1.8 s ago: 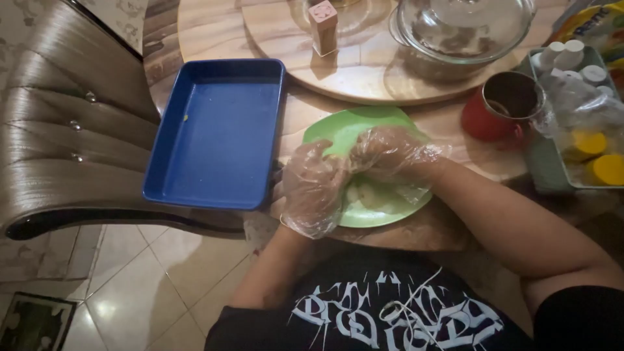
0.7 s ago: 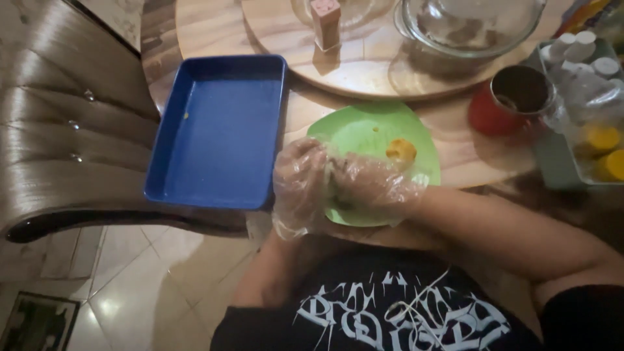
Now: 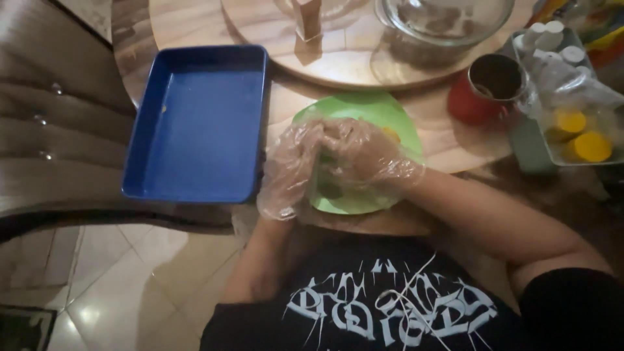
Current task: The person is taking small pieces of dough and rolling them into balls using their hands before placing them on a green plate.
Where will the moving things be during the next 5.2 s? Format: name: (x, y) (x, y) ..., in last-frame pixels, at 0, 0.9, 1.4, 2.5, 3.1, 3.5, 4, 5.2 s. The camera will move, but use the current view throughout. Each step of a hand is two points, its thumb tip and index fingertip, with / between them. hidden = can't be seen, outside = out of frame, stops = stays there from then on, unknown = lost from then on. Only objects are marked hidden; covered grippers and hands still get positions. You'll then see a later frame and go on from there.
left hand: (323, 135)/(318, 130) (297, 132)/(309, 132) (304, 140)/(308, 136) (307, 144)/(306, 134) (321, 143)/(322, 143) (307, 140)/(303, 137) (309, 137)/(309, 131) (383, 148)/(379, 110)
right hand: (325, 171)/(314, 136) (480, 176)/(500, 171) (587, 328)/outside (300, 336)/(302, 324) (426, 191)/(416, 180) (435, 212)/(442, 213) (457, 145)/(460, 150) (453, 132)/(426, 88)

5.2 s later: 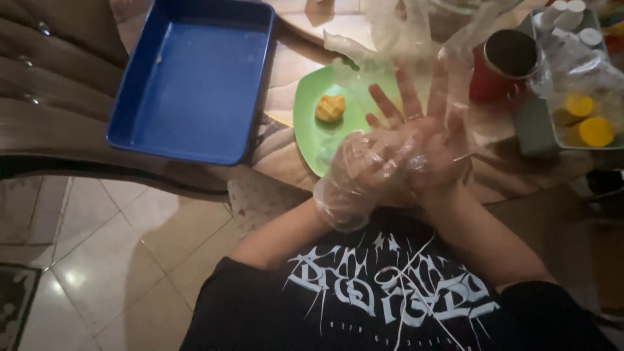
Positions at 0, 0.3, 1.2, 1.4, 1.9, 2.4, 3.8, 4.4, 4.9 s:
yellow dough ball: (331, 107) (331, 107) (331, 107) (331, 107) hidden hidden hidden hidden (346, 120)
yellow dough ball: (392, 114) (392, 114) (392, 114) (392, 114) (392, 111) hidden hidden (377, 105) (381, 100)
left hand: (388, 123)/(389, 83) (430, 154)/(436, 146) (398, 155)/(401, 139) (404, 173)/(416, 178) (352, 127)/(341, 93) (345, 122)/(334, 108) (312, 117)/(323, 120) (340, 133)/(341, 143) (354, 127)/(348, 117)
right hand: (464, 108)/(439, 62) (460, 105)/(437, 73) (478, 93)/(428, 60) (507, 78)/(454, 20) (372, 122)/(374, 97) (363, 106)/(373, 116) (363, 108)/(371, 110) (361, 107)/(377, 107) (371, 74)/(376, 98)

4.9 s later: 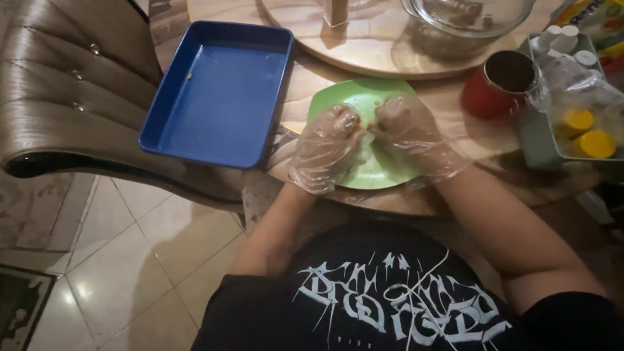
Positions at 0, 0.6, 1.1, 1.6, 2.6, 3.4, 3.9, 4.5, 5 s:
yellow dough ball: (357, 127) (354, 128) (352, 128) (357, 132) (351, 135) (355, 133) (354, 135) stops
yellow dough ball: (390, 112) (394, 106) (382, 118) hidden hidden hidden hidden (393, 128) (394, 123)
left hand: (365, 136)/(359, 127) (339, 124)/(345, 113) (355, 125)/(346, 98) (367, 144)/(356, 145) (354, 138)/(350, 137) (357, 135)/(355, 133) (356, 131)/(351, 128) (358, 137)/(348, 136) (358, 140)/(352, 142)
right hand: (381, 86)/(385, 108) (378, 105)/(391, 109) (364, 119)/(378, 111) (373, 121)/(384, 130) (381, 132)/(381, 126) (373, 126)/(385, 133) (370, 108)/(384, 118) (381, 148)/(376, 115) (386, 120)/(385, 117)

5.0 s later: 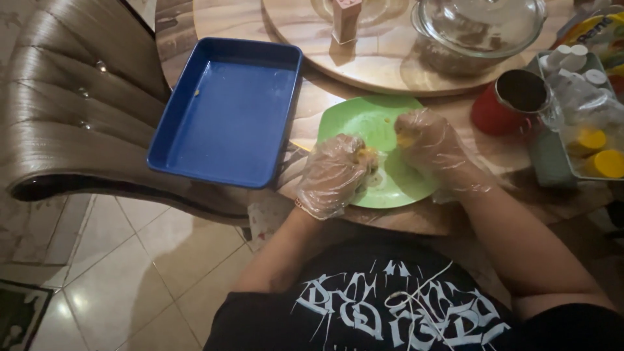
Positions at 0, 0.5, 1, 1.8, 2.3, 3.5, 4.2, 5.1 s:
yellow dough ball: (405, 138) (402, 122) (398, 131) (399, 124) (390, 131) hidden (388, 125) (391, 138)
right hand: (397, 135)/(396, 132) (380, 123)/(388, 101) (382, 142)/(397, 127) (380, 139)/(386, 132) (380, 144)/(385, 135) (392, 137)/(402, 141) (377, 129)/(392, 132) (381, 147)/(390, 145)

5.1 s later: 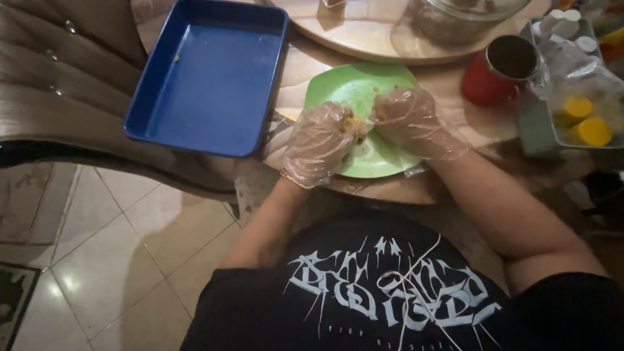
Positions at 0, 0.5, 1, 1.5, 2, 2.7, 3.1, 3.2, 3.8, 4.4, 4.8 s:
yellow dough ball: (380, 112) (380, 109) (381, 106) (378, 103) hidden hidden (390, 120) (389, 119) (391, 108) (380, 118) (378, 118)
right hand: (370, 121)/(379, 120) (378, 108)/(386, 116) (362, 99)/(372, 108) (358, 106)/(373, 106) (367, 119)/(381, 113) (371, 111)/(372, 104) (387, 125)/(398, 127) (383, 122)/(395, 121) (368, 109)/(375, 107) (364, 120)/(378, 115) (367, 116)/(378, 107)

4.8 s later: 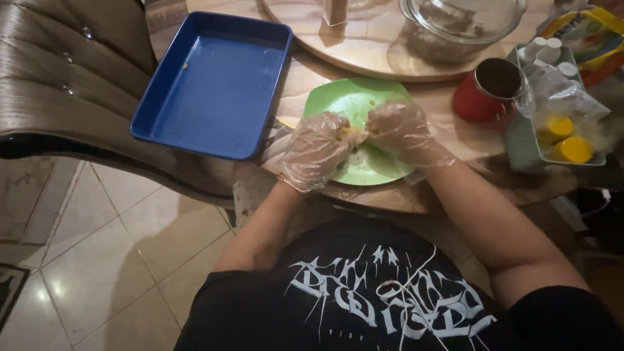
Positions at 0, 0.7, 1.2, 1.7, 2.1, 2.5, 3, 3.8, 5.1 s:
yellow dough ball: (373, 128) (381, 117) (370, 119) (385, 109) (373, 120) (373, 123) (375, 107) (373, 117) (375, 114)
right hand: (363, 126)/(373, 117) (373, 129)/(377, 113) (364, 117)/(371, 126) (366, 106)/(372, 109) (355, 118)/(373, 110) (358, 126)/(372, 114) (360, 111)/(374, 111) (369, 122)/(379, 118) (360, 112)/(372, 105)

